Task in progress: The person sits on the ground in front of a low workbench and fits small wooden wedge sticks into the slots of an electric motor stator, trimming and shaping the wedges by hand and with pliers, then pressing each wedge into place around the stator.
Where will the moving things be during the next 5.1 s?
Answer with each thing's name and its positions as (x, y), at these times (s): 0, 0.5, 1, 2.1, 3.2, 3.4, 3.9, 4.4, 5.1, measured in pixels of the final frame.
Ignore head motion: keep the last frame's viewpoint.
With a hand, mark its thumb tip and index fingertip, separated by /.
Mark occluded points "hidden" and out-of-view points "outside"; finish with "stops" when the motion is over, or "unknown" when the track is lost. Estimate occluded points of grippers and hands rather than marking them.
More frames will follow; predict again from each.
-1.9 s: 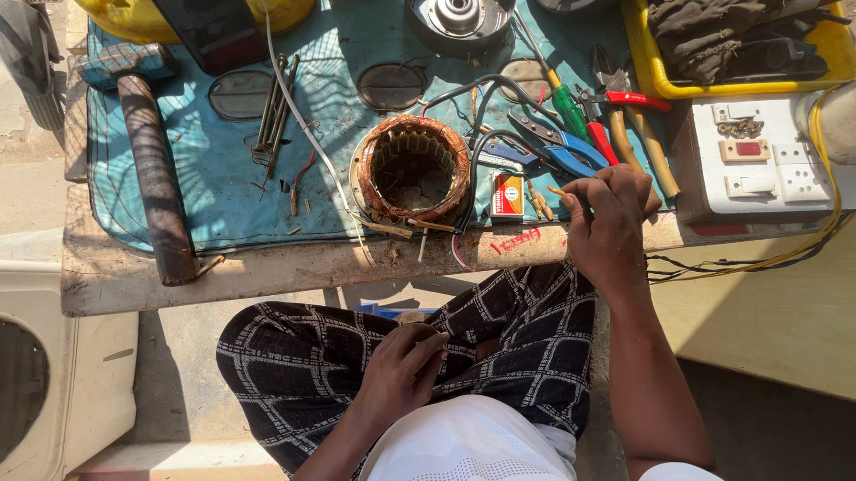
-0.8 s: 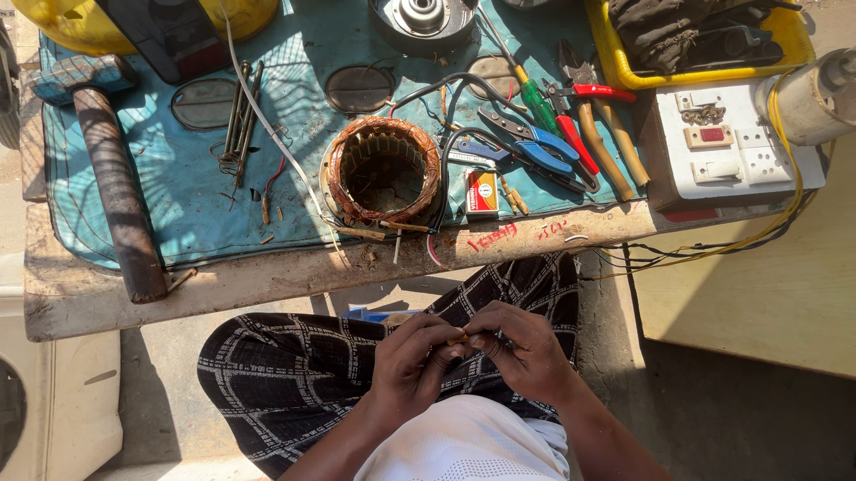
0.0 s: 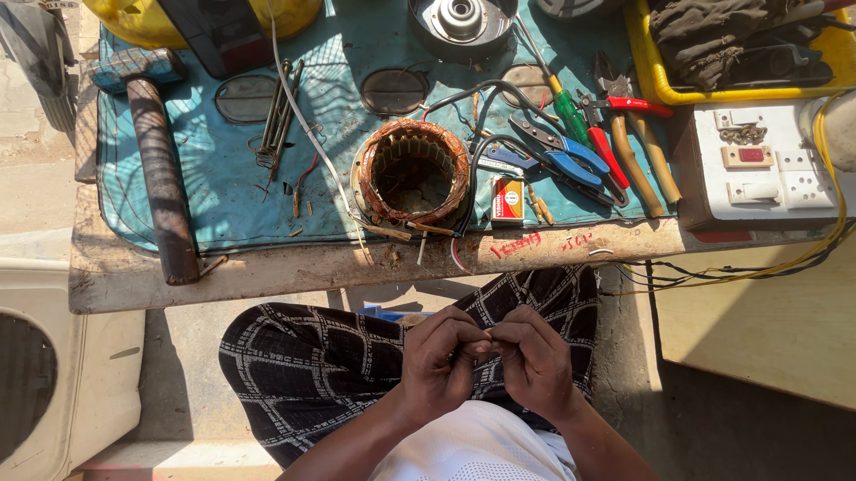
small tan sleeve stick: (493, 327) (505, 318) (575, 176) (550, 171) (550, 171) (550, 171) (534, 180) (612, 197) (577, 258)
blue-handled wire stripper: (563, 152) (563, 152) (563, 152) (563, 152) (562, 129) (535, 136) stops
left hand: (478, 339)/(480, 341) (472, 347)/(461, 320) (444, 350)/(438, 336) (463, 272)/(472, 273) (439, 289)/(447, 293) (438, 292)/(445, 298) (433, 292)/(443, 297) (441, 288)/(450, 293) (481, 312)/(495, 313)
right hand: (494, 336)/(493, 332) (519, 324)/(524, 315) (577, 181)/(584, 185) (484, 279)/(486, 269) (596, 150)/(601, 146) (599, 169)/(604, 163) (543, 197)/(534, 178) (621, 209)/(614, 195) (582, 261)/(582, 246)

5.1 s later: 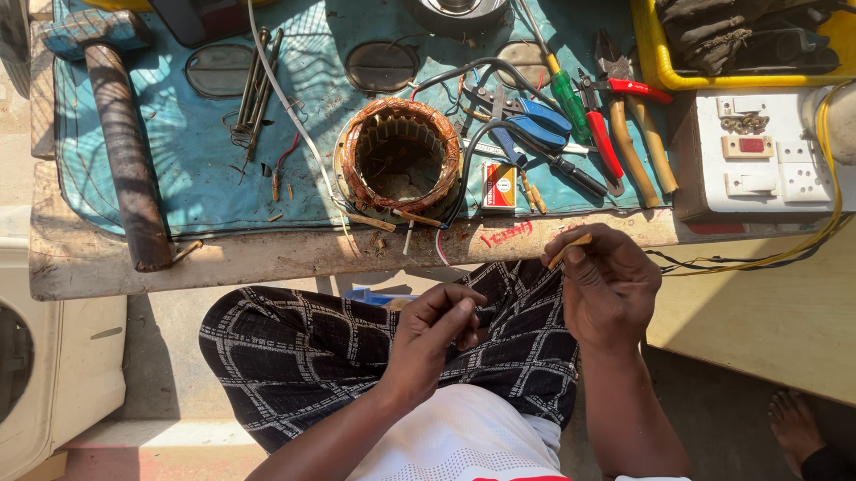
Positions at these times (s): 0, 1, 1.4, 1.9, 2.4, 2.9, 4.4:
small tan sleeve stick: (570, 250) (486, 340) (466, 340) (438, 347) (444, 343) (454, 343) (477, 342)
red-handled wire cutters: (606, 103) (606, 103) (606, 103) (606, 103) (606, 103) (602, 101) (534, 347)
red and white matchbox: (499, 186) (499, 186) (499, 186) (534, 164) (572, 194) (561, 196) (561, 196)
left hand: (470, 301)/(483, 302) (491, 330)/(489, 325) (466, 330)/(466, 331) (448, 342)/(445, 340) (445, 333)/(447, 338) (454, 340)/(456, 332) (488, 344)/(486, 328)
right hand: (574, 251)/(575, 235) (490, 342)/(491, 328) (505, 317)/(498, 298) (559, 173)/(557, 159) (577, 212)/(588, 193) (610, 148)/(638, 73) (540, 349)/(512, 286)

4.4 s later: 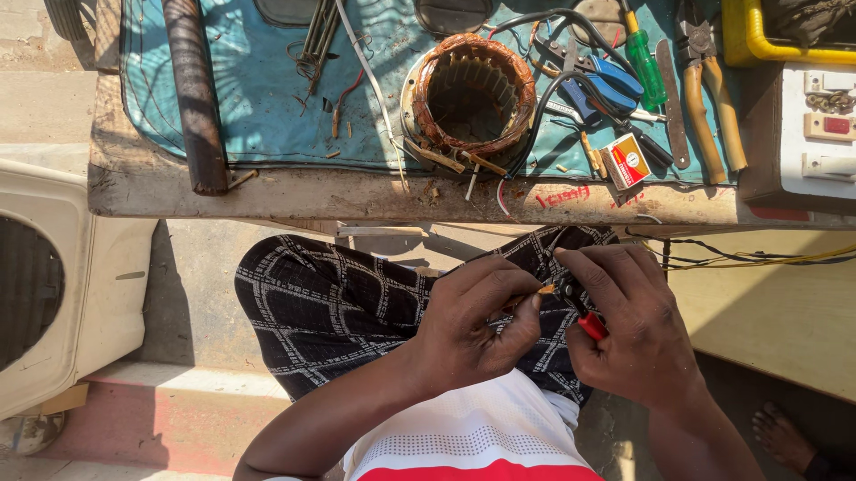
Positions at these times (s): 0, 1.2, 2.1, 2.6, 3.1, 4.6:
small tan sleeve stick: (542, 290) (548, 298) (545, 291) (543, 280) (559, 284) (506, 279)
red-handled wire cutters: (582, 311) (573, 319) (569, 312) (571, 305) (586, 314) (537, 326)
left hand: (536, 304)/(536, 286) (533, 312)/(538, 298) (527, 303)/(530, 287) (530, 297)/(532, 288) (548, 294)/(549, 288) (508, 287)/(492, 270)
right hand: (581, 318)/(563, 250) (547, 316)/(549, 276) (548, 304)/(542, 257) (549, 299)/(541, 263) (563, 329)/(552, 304) (523, 306)/(542, 254)

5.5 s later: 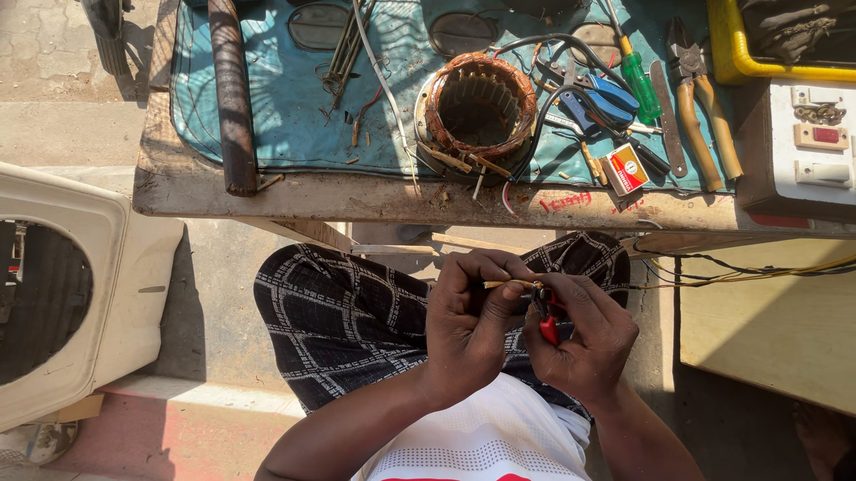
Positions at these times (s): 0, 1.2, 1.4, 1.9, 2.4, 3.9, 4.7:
small tan sleeve stick: (511, 283) (514, 271) (506, 279) (497, 285) (494, 302) (565, 215) (544, 210)
red-handled wire cutters: (547, 318) (595, 302) (578, 302) (577, 297) (691, 82) (675, 88) (675, 88)
left hand: (514, 289)/(501, 278) (518, 277)/(511, 267) (518, 284)/(512, 276) (504, 284)/(497, 281) (496, 303)/(500, 287) (511, 214)/(531, 212) (522, 205)/(533, 209)
right hand: (531, 306)/(544, 273) (552, 296)/(573, 270) (535, 293)/(561, 271) (542, 282)/(556, 265) (661, 88)/(705, 64) (560, 225)/(550, 218) (547, 215)/(549, 205)

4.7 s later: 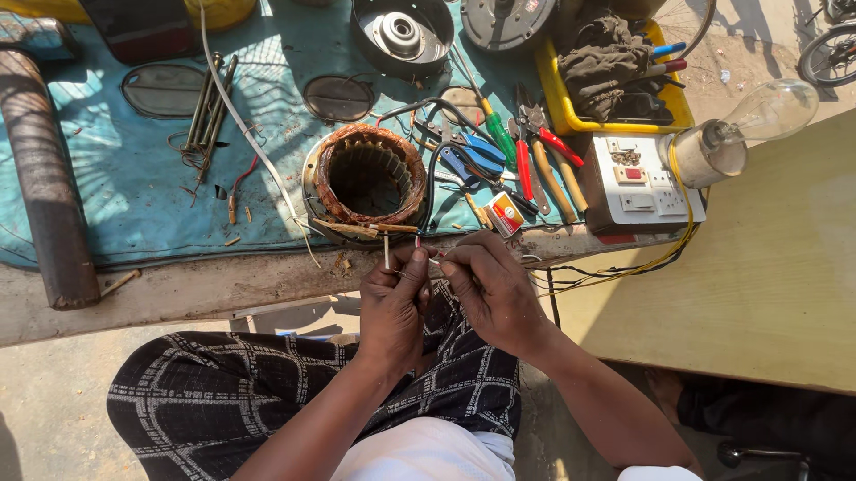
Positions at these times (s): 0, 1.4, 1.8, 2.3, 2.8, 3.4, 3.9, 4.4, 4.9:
small tan sleeve stick: (443, 259) (460, 265) (455, 262) (451, 262) (452, 258) (453, 255) (434, 254) (424, 246) (427, 242)
left hand: (420, 254)/(431, 256) (444, 252)/(455, 253) (442, 250)/(455, 251) (435, 241)/(452, 242) (436, 242)/(445, 243) (433, 240)/(449, 240) (444, 260)/(449, 264) (428, 260)/(432, 249) (427, 244)/(441, 247)
right hand: (447, 264)/(447, 254) (467, 266)/(471, 257) (458, 264)/(464, 259) (456, 265)/(462, 257) (448, 257)/(450, 247) (470, 264)/(476, 257) (458, 221)/(465, 203) (438, 214)/(436, 199) (436, 215)/(434, 199)

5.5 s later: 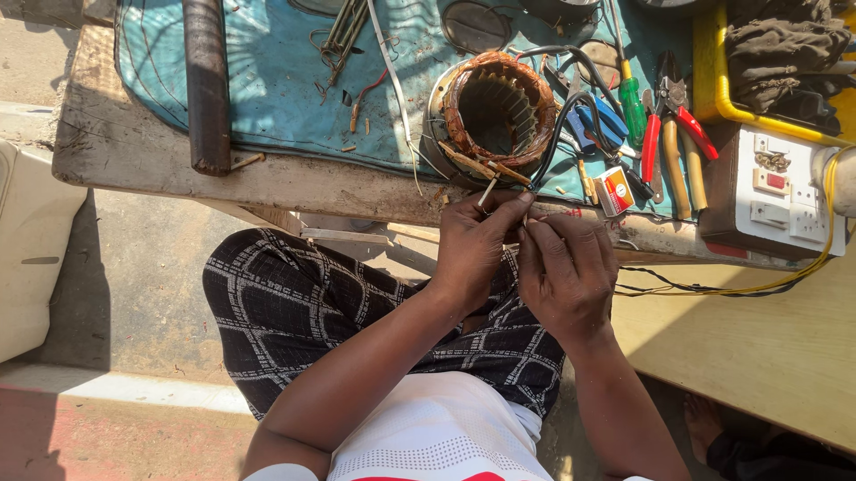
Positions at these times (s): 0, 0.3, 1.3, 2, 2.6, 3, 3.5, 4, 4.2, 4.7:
small tan sleeve stick: hidden hidden (530, 197) (530, 196) (531, 191) (536, 188) (542, 185) stops
black cable with red and white leads: (559, 127) (561, 125) (563, 125) (563, 124) (566, 117) (570, 118) (575, 110) (583, 112) stops
left hand: (525, 198)/(535, 205) (525, 196)/(534, 201) (473, 209)/(472, 181) (500, 213)/(522, 188) (521, 212)/(525, 190) (538, 196)/(540, 200) (550, 191)/(554, 210) stops
right hand: (527, 231)/(533, 220) (542, 232)/(546, 228) (536, 218)/(543, 213) (541, 216)/(532, 209) (538, 210)/(542, 203) (550, 209)/(555, 203) (558, 209)/(563, 201) (568, 205)/(574, 190) (570, 223)/(583, 200) (557, 212)/(561, 203)

